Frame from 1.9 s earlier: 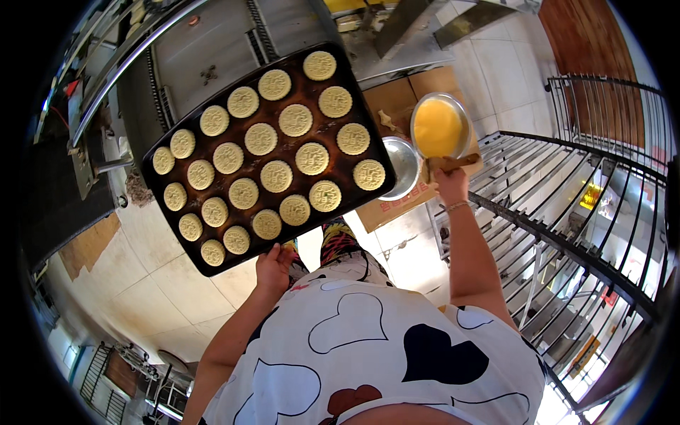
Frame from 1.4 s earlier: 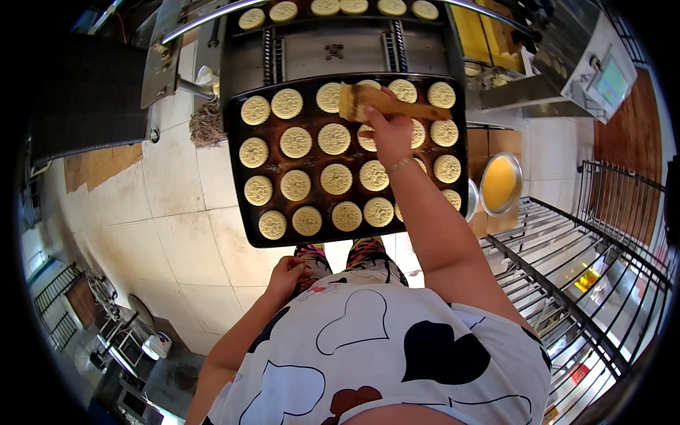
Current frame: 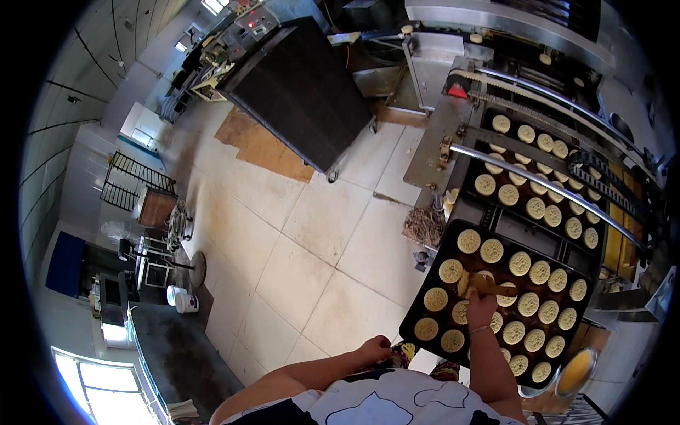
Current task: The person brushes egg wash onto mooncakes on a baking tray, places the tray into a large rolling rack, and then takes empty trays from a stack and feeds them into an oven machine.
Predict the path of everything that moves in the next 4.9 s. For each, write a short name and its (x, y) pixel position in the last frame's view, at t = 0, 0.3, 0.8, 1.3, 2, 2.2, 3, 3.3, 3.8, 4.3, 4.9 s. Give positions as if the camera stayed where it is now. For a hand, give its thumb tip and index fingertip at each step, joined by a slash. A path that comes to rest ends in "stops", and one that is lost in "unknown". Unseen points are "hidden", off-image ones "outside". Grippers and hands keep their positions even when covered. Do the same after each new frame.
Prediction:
wooden pastry brush: (484, 286) (563, 316) (551, 306) (556, 309) (587, 375) (580, 388) (563, 399) (541, 365) (556, 353) (519, 322) (471, 349)
left hand: (391, 352)/(389, 346) (389, 355)/(388, 349) (398, 356)/(396, 349) (404, 361)/(404, 354) (419, 378)/(418, 369) (427, 381)/(428, 373) (422, 380)/(423, 372) (404, 376)/(403, 367) (364, 365)/(365, 356) (362, 357)/(363, 347) (369, 356)/(370, 346)
right hand: (480, 289)/(490, 279) (558, 313)/(562, 318) (545, 309)/(557, 302) (549, 311)/(552, 313) (584, 372)/(590, 369) (576, 387)/(580, 386) (557, 398)/(566, 393) (535, 365)/(548, 356) (548, 346)/(553, 345) (513, 324)/(514, 330) (466, 351)/(475, 346)

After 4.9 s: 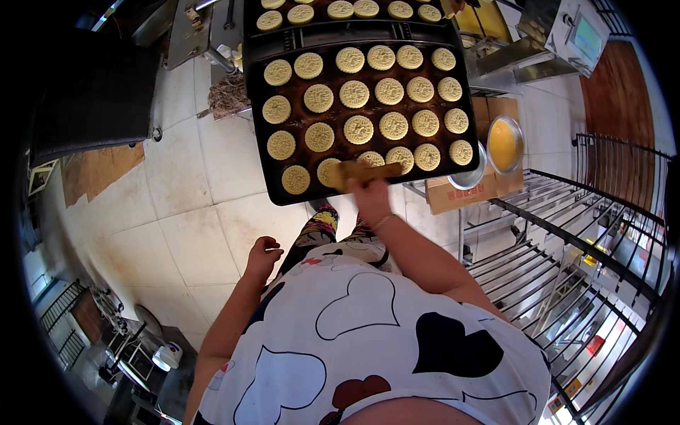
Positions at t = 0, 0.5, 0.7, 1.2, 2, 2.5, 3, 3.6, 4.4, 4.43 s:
wooden pastry brush: (363, 173) (404, 168) (492, 159) (291, 180) (267, 128) (335, 84) (451, 68) (466, 58) (503, 166) (508, 166)
left hand: (281, 252)/(274, 243) (282, 253)/(275, 242) (283, 257)/(277, 247) (282, 266)/(275, 257) (289, 281)/(282, 276) (292, 270)/(285, 264) (309, 256)/(301, 248) (341, 240)/(331, 232) (317, 247)/(317, 237) (306, 251)/(307, 243)
right hand: (359, 179)/(366, 168) (397, 174)/(405, 160) (476, 158)/(479, 160) (295, 192)/(294, 177) (269, 135)/(272, 127) (331, 100)/(346, 103) (444, 75)/(448, 79) (463, 65)/(460, 61) (490, 162)/(493, 153) (497, 164)/(502, 156)

